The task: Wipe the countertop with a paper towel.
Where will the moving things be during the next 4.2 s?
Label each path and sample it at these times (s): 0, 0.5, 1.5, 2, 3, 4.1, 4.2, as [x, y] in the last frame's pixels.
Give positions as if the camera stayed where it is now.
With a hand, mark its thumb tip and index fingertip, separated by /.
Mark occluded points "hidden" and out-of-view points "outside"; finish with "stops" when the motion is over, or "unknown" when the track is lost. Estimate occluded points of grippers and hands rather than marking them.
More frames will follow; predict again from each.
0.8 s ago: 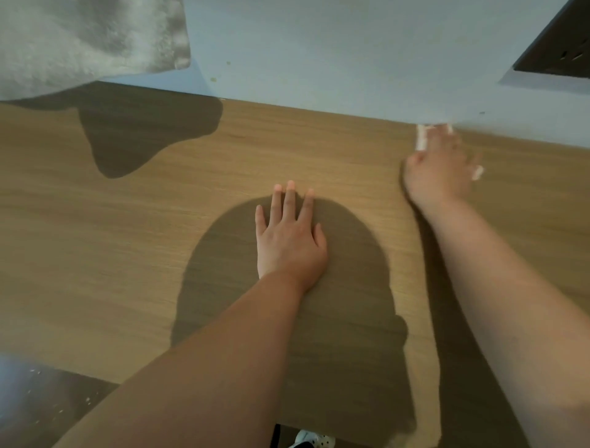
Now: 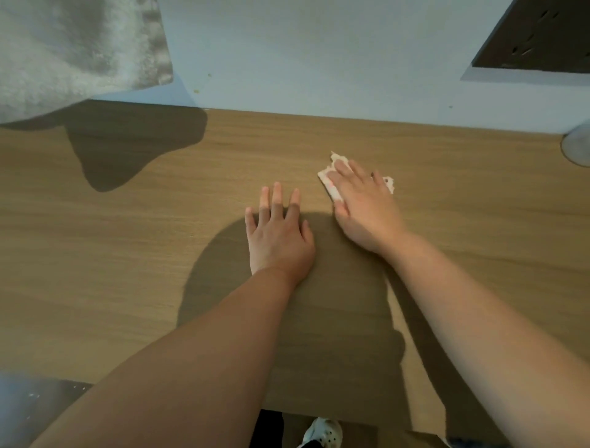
white paper towel: [343, 176] [402, 204] [412, 229] [423, 326] [456, 317] [555, 360] outside
left hand: [302, 218]/[293, 185] [301, 217]/[292, 182] [303, 217]/[294, 182] [329, 276]/[321, 234] [368, 322]/[361, 278] [467, 341]/[465, 295] [480, 339]/[474, 293]
right hand: [340, 199]/[332, 170] [403, 224]/[399, 188] [409, 236]/[430, 204] [416, 344]/[406, 296] [448, 331]/[434, 298] [541, 382]/[544, 336] outside

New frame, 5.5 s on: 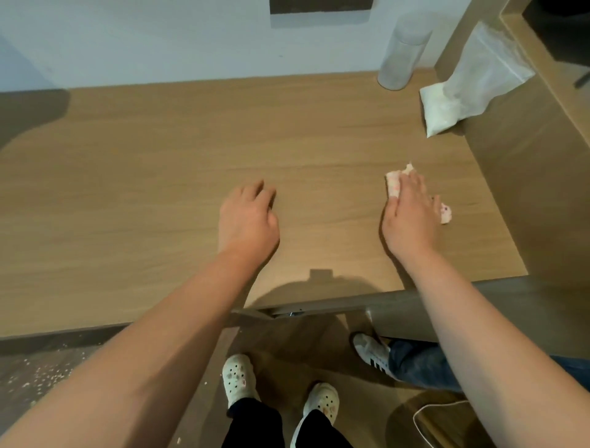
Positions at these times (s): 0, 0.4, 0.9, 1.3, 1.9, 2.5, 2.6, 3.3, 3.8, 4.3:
white paper towel: [404, 187] [396, 148] [344, 150] [324, 121] [349, 84] [375, 105] [314, 135] [301, 114] [327, 104] [316, 184]
left hand: [265, 209]/[267, 191] [245, 179]/[233, 154] [245, 181]/[234, 152] [243, 179]/[228, 147] [245, 181]/[231, 150] [242, 178]/[230, 150] [243, 179]/[230, 151] [245, 179]/[229, 149] [245, 181]/[231, 151] [177, 224]/[162, 197]
right hand: [397, 198]/[406, 175] [391, 155]/[400, 138] [345, 166]/[342, 138] [325, 137]/[315, 111] [343, 90]/[348, 74] [370, 120]/[370, 100] [325, 151]/[304, 127] [305, 125]/[289, 115] [327, 114]/[318, 101] [321, 203]/[303, 184]

